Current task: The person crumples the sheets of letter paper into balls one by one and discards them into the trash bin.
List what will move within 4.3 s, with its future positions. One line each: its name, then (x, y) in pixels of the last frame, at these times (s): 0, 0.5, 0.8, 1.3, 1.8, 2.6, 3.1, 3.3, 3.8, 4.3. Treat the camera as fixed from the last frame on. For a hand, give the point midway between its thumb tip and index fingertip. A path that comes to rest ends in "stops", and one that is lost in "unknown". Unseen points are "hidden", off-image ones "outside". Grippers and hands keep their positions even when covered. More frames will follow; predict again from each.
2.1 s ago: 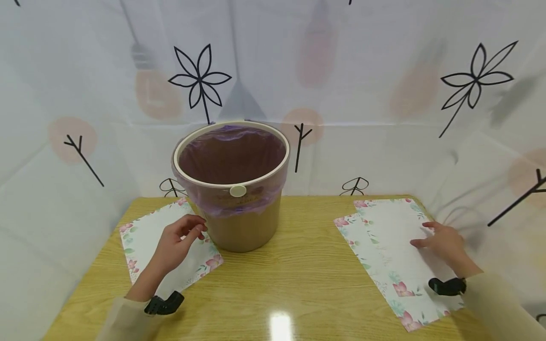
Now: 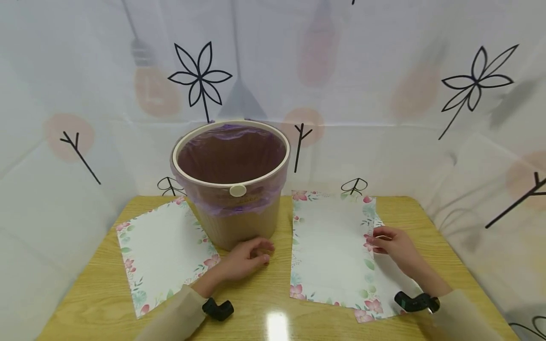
floral-bordered letter paper sheet: (333, 249) (323, 255) (325, 255) (322, 254) (317, 259) (313, 257) (310, 254) (308, 253) (304, 251) (309, 249)
left hand: (279, 253) (286, 256) (288, 254) (293, 251) (307, 259) (305, 247) (316, 244) (317, 240) (317, 238) (319, 243)
right hand: (378, 237) (368, 242) (369, 243) (364, 239) (346, 238) (331, 242) (319, 248) (319, 248) (318, 250) (325, 248)

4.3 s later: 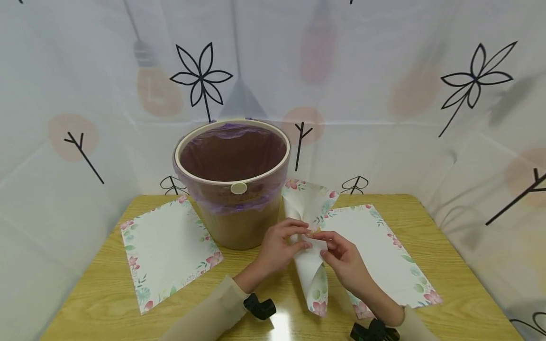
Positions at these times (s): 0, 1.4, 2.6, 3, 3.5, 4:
floral-bordered letter paper sheet: (310, 246) (317, 243) (329, 243) (328, 237) (329, 238) (326, 241)
right hand: (325, 245) (329, 242) (338, 245) (338, 242) (336, 241) (332, 242)

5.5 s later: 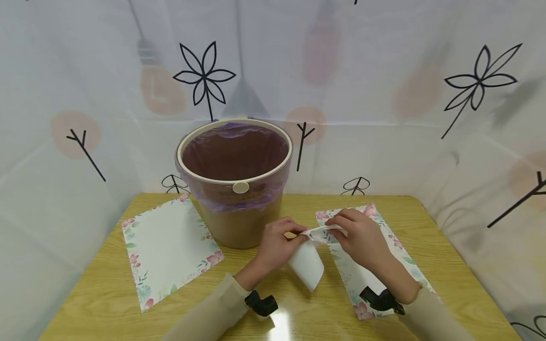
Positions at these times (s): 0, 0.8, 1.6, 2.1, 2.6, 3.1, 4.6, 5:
floral-bordered letter paper sheet: (314, 242) (318, 244) (324, 248) (317, 248) (317, 249) (317, 246) stops
right hand: (336, 231) (336, 232) (335, 237) (323, 243) (319, 244) (325, 241) (329, 238) (329, 236)

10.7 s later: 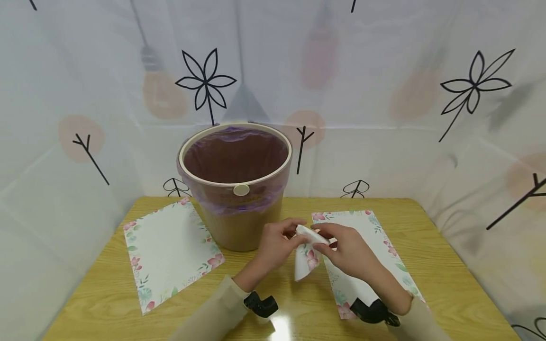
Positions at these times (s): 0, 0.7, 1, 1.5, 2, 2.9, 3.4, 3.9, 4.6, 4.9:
floral-bordered letter paper sheet: (308, 246) (312, 237) (309, 241) (312, 247) (311, 251) (313, 249) (313, 244) (314, 241) (316, 238) (318, 237)
left hand: (319, 233) (322, 234) (323, 231) (322, 237) (324, 245) (325, 240) (323, 239) stops
right hand: (320, 241) (326, 241) (328, 241) (325, 241) (326, 242) (330, 233) (328, 238) (330, 229) (326, 238) (328, 239)

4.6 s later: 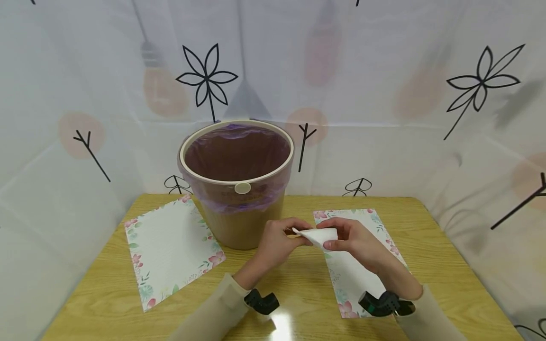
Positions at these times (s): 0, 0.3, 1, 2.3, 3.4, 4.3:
left hand: (321, 236) (322, 235) (321, 238) (331, 244) (318, 225) (325, 237)

